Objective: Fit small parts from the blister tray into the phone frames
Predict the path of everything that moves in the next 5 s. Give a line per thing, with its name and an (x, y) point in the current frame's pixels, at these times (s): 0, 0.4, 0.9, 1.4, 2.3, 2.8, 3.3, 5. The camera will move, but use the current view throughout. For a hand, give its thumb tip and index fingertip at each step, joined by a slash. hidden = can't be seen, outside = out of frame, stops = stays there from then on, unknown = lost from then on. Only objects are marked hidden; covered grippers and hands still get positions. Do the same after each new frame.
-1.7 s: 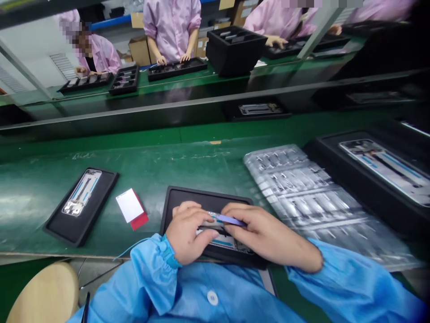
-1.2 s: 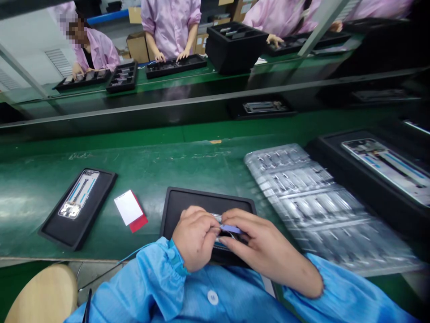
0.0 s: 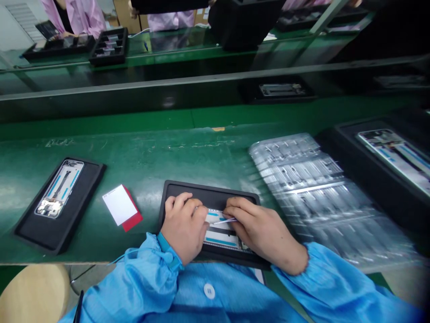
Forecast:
purple tweezers: (226, 221) (229, 231) (240, 215) (264, 223) (261, 224) (274, 228) hidden hidden
black tray with phone frame: (211, 223) (211, 223) (211, 223) (211, 223) (211, 223) (211, 223) (220, 222) (195, 125)
left hand: (206, 221)/(208, 212) (206, 221)/(207, 213) (204, 221)/(207, 214) (204, 221)/(206, 215) (205, 221)/(206, 217) (204, 220)/(206, 216) (106, 244)/(103, 250) (200, 282)/(198, 270)
right hand: (232, 214)/(223, 212) (238, 224)/(224, 214) (247, 218)/(233, 211) (241, 217)/(237, 216) (239, 217)/(236, 219) (250, 222)/(246, 223) (222, 256)/(212, 246) (208, 140)/(213, 133)

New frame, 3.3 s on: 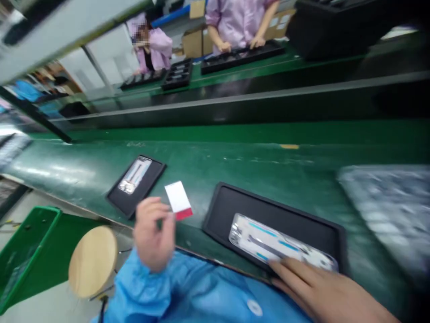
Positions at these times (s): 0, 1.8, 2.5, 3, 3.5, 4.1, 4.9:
purple tweezers: hidden hidden hidden (243, 184) (290, 175) (355, 164) (344, 194)
black tray with phone frame: (275, 238) (253, 133) (308, 89) stops
black tray with phone frame: (136, 183) (136, 183) (136, 183) (136, 183) (136, 183) (124, 177) (201, 200)
left hand: (167, 215)/(167, 217) (243, 294)/(240, 285) (242, 289)/(237, 289) (220, 282)/(221, 267) (115, 224)/(111, 217) (129, 204)/(126, 197) (168, 194)/(162, 181)
right hand: (275, 276)/(262, 262) (268, 149)/(276, 142) (249, 293)/(243, 289) (280, 191)/(283, 199) unknown

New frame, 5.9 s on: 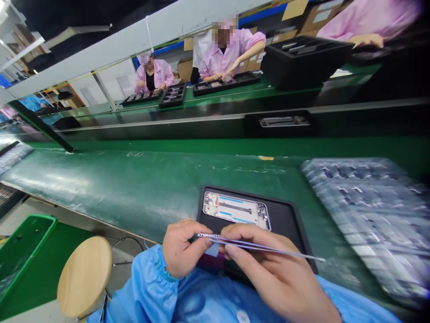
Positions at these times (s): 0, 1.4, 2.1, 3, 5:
purple tweezers: (265, 249) (249, 187) (317, 204) (362, 194) hidden
white and red sticker sheet: (211, 249) (166, 202) (161, 201) (159, 200) (170, 211)
left hand: (214, 239)/(214, 235) (160, 190)/(157, 186) (159, 190)/(152, 185) (157, 197)/(151, 191) (171, 196)/(169, 185)
right hand: (228, 242)/(223, 242) (228, 190)/(231, 196) (291, 200)/(293, 206) (316, 187)/(313, 186) unknown

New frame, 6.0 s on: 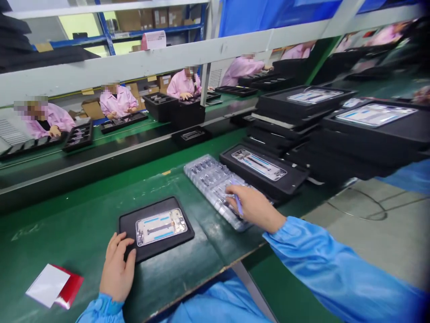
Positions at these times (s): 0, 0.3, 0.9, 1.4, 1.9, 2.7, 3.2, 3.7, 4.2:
purple tweezers: (238, 203) (222, 192) (221, 190) (232, 184) (202, 230) (224, 255) (198, 280) (188, 244) (185, 241)
black tray with phone frame: (157, 229) (171, 237) (174, 242) stops
small thin flex part: hidden hidden hidden (224, 205) (179, 237) (177, 256) (180, 254) hidden hidden
left hand: (133, 249)/(134, 240) (140, 260)/(145, 250) (142, 265)/(150, 255) (144, 262)/(147, 254) (186, 249)/(179, 240) (177, 259)/(174, 249) (179, 263)/(181, 258) (172, 248)/(166, 228) (174, 251)/(168, 229)
right hand: (228, 197)/(226, 194) (218, 191)/(218, 185) (219, 190)/(218, 186) (221, 182)/(223, 179) (180, 226)/(189, 220) (203, 234)/(187, 225) (189, 259)/(182, 260) (187, 231)/(183, 230) (186, 228)/(183, 229)

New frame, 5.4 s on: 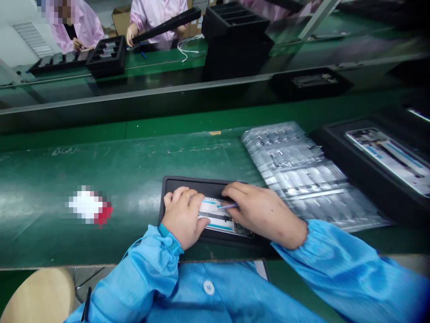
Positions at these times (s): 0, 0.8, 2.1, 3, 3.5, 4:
purple tweezers: (228, 206) (281, 215) (258, 208) (253, 204) (254, 204) (257, 207)
left hand: (206, 219)/(204, 197) (223, 227)/(219, 216) (203, 217)/(203, 202) stops
right hand: (229, 202)/(224, 196) (271, 212)/(254, 213) (237, 204)/(234, 204) stops

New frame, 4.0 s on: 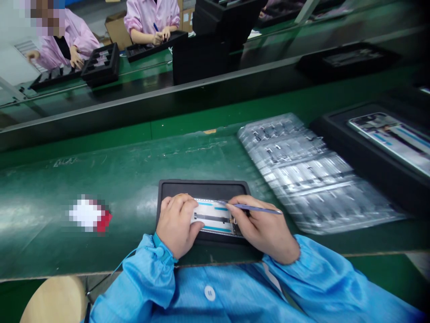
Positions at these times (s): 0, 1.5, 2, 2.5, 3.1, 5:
purple tweezers: (252, 208) hidden hidden outside (175, 274) (227, 175)
black tray with phone frame: (206, 214) (174, 121) (156, 54) stops
black tray with phone frame: hidden outside outside outside (172, 142) (221, 200)
left hand: (199, 220)/(199, 204) (88, 252)/(81, 245) outside unknown
right hand: (230, 204)/(227, 206) (199, 106)/(194, 112) unknown

